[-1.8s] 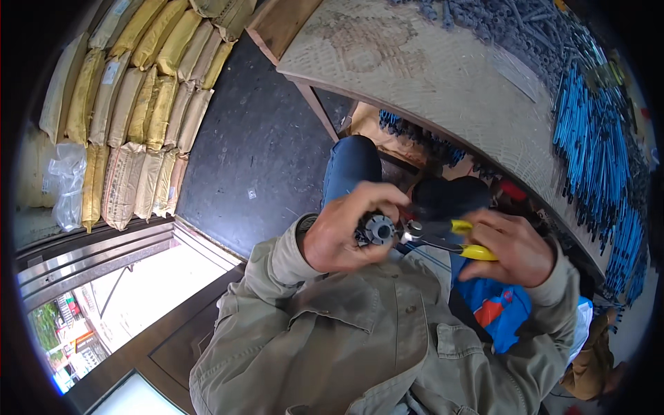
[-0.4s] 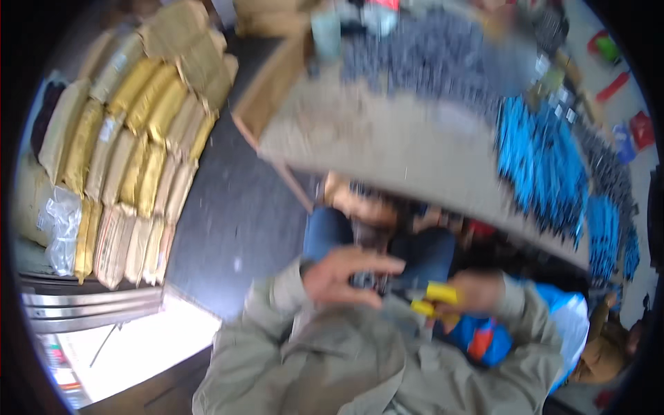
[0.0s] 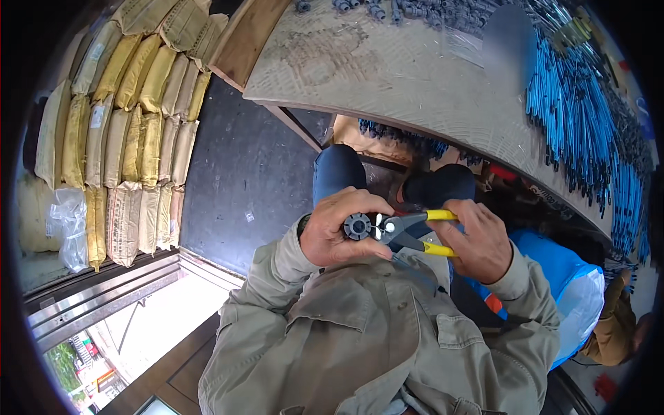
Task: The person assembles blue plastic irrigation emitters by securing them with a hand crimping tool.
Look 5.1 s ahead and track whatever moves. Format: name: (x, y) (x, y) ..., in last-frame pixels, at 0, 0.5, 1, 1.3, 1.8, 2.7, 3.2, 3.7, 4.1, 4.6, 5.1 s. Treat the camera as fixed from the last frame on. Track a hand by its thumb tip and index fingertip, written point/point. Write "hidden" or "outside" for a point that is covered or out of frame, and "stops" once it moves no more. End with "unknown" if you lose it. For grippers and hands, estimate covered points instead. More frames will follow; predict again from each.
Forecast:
yellow-handled pliers: (417, 231) (415, 214) (411, 205) (405, 174) (393, 180) (358, 192) (325, 189) (386, 216) stops
blue rib assembly with gray hub: (359, 226) (356, 221) (345, 212) (352, 213) (369, 226) (305, 251) (300, 245) (311, 235) (314, 234) (311, 230) (310, 228)
left hand: (383, 267)/(388, 213) (388, 253)/(382, 198) (383, 244)/(375, 187) (375, 261)/(364, 162) (314, 283)/(293, 184) (342, 254)/(325, 231) (339, 243)/(322, 224) (341, 234)/(332, 216) (344, 235)/(337, 215) (341, 234)/(334, 212) (345, 222)/(331, 212)
right hand: (442, 240)/(435, 218) (426, 219)/(434, 199) (428, 210)/(446, 197) (387, 207)/(385, 187) (379, 221)/(374, 204) (340, 248)/(336, 229) (340, 224)/(333, 210) (418, 210)/(401, 194) (422, 208)/(405, 190) stops

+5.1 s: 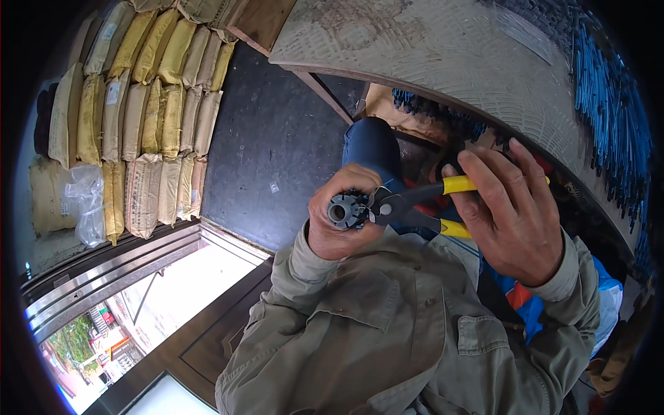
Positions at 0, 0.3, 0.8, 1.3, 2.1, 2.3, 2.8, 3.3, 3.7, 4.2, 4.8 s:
yellow-handled pliers: (438, 204) (432, 206) (429, 191) (432, 177) (433, 255) (442, 258) (439, 250) (440, 217) (434, 206) (451, 209) (431, 226)
blue rib assembly with gray hub: (348, 210) (341, 209) (341, 208) (341, 202) (353, 234) (357, 231) (355, 226) (357, 217) (354, 210) (364, 205) (354, 211)
left hand: (387, 206)/(373, 194) (380, 211)/(367, 192) (382, 216)/(369, 196) (383, 207)/(370, 193) (377, 286)/(390, 223) (380, 282)/(395, 219) (380, 275)/(393, 212) (393, 262)/(393, 200) (401, 246)/(390, 191) (404, 251)/(400, 189) (382, 264)/(383, 202)
right hand: (472, 201)/(463, 177) (468, 204)/(457, 185) (442, 171)/(443, 171) (435, 148)/(440, 145) (456, 264)/(443, 218) (465, 275)/(446, 226) (475, 269)/(456, 219) (477, 230)/(473, 197) (466, 225)/(472, 201) (477, 230)/(489, 211) (444, 248)/(451, 227)

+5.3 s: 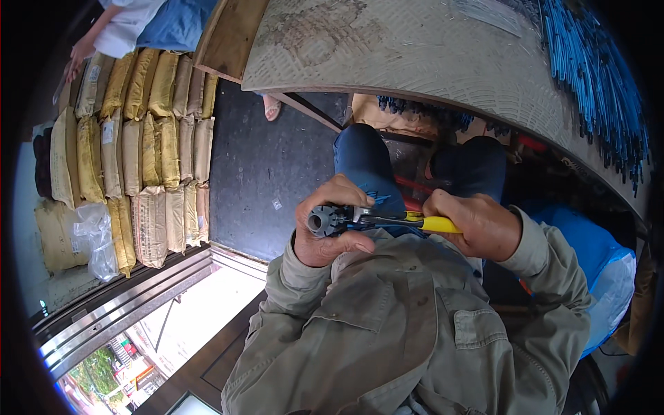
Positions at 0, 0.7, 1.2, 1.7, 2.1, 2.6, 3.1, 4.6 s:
yellow-handled pliers: (415, 221) (424, 215) (421, 143) (427, 30) outside outside outside outside
blue rib assembly with gray hub: (334, 219) (342, 213) (330, 143) (349, 65) (344, 21) outside outside outside
left hand: (374, 262)/(363, 209) (385, 253)/(371, 205) (373, 184)/(358, 128) (396, 101)/(376, 53) (393, 34)/(370, 12) outside (377, 1)/outside outside
right hand: (430, 231)/(434, 214) (448, 227)/(449, 211) (460, 159)/(464, 140) (463, 34)/(442, 16) (451, 3)/outside outside outside outside

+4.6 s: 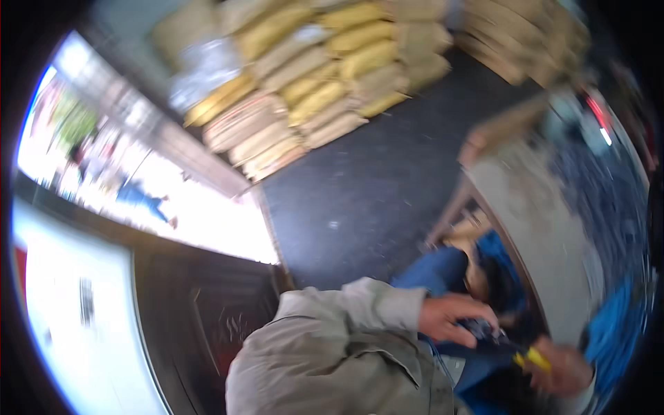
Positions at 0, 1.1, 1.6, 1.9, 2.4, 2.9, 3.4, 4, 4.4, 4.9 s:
yellow-handled pliers: (524, 355) (567, 241) (554, 268) stops
blue rib assembly with gray hub: (481, 329) (364, 239) (431, 295) (416, 331) (430, 335) (426, 350) (420, 352) (421, 356) (431, 355) (428, 354)
thin metal wire: hidden hidden (469, 282) (465, 296) (457, 319) (437, 324) (437, 332) (432, 331) (430, 339) (419, 348)
left hand: (467, 351)/(490, 331) (283, 209)/(307, 187) (373, 207)/(403, 213) (396, 252)/(420, 268) (424, 312)/(441, 294) (424, 348)/(431, 328) (421, 345)/(418, 342) (418, 357)/(418, 348) (428, 349)/(420, 348) (418, 355)/(415, 349)
right hand: (533, 356)/(523, 363) (563, 262)/(566, 243) (469, 314)/(488, 277) (431, 339)/(444, 320) (430, 355)/(439, 342) (430, 355)/(431, 348) (417, 361)/(423, 357) (425, 365)/(431, 360) (434, 366)/(439, 361) (438, 359)/(442, 355)

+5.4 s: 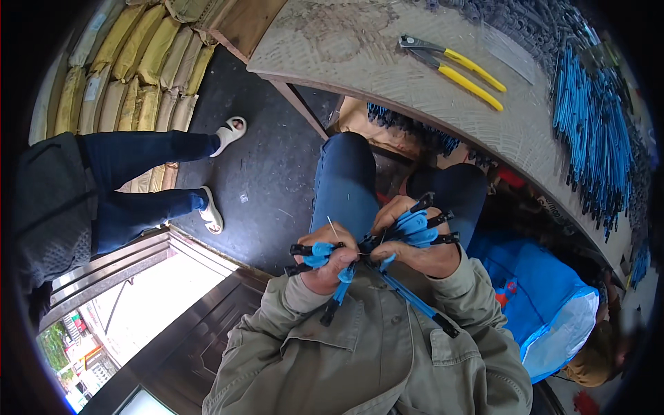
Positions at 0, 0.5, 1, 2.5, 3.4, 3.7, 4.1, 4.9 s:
blue rib assembly with gray hub: (371, 253) (369, 252) (381, 221) (371, 254) (361, 252) (366, 253) (370, 252) (383, 263)
thin metal wire: (340, 239) (340, 238) hidden (349, 221) (338, 214) (343, 215) (345, 220) (356, 228)
left hand: (358, 255)/(354, 253) (352, 253)/(353, 249) (375, 234)/(377, 228) (359, 251)/(359, 245) (346, 242)/(351, 235) (355, 248)/(355, 239) (370, 260)/(366, 241) (377, 264)/(375, 254)
right hand: (376, 262)/(381, 231) (378, 257)/(383, 225) (383, 229)/(386, 203) (387, 252)/(382, 223) (366, 258)/(373, 244) (372, 262)/(375, 245) (370, 249)/(378, 243) (379, 252)/(388, 243)

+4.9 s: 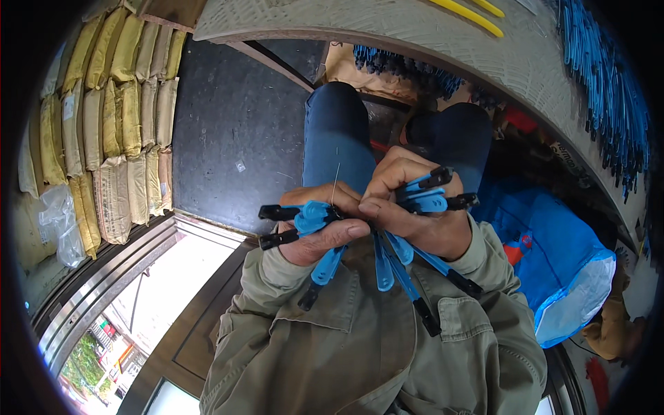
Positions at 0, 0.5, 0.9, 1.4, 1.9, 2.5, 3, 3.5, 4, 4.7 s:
blue rib assembly with gray hub: (369, 228) (336, 228) (340, 216) (333, 235) (333, 226) (333, 221) (334, 218) (338, 190) (352, 180) (332, 246)
thin metal wire: (334, 189) (296, 241) (296, 237) (313, 200) (301, 195) (299, 196) (302, 186) hidden hidden (319, 259)
left hand: (363, 229)/(361, 218) (286, 244)/(299, 236) (288, 243)/(297, 238) (325, 244)/(327, 242) (325, 226)/(325, 226) (326, 217)/(324, 219) (326, 222)/(321, 215) (329, 203)/(328, 195) (349, 196)/(345, 193) (326, 285)/(327, 279)
right hand: (362, 215)/(373, 204) (378, 169)/(377, 98) (420, 179)/(426, 145) (344, 216)/(346, 206) (344, 211)/(335, 198) (344, 210)/(332, 194) (346, 216)/(339, 199) (356, 183)/(361, 179) (363, 188)/(368, 192) (353, 126)/(348, 95)

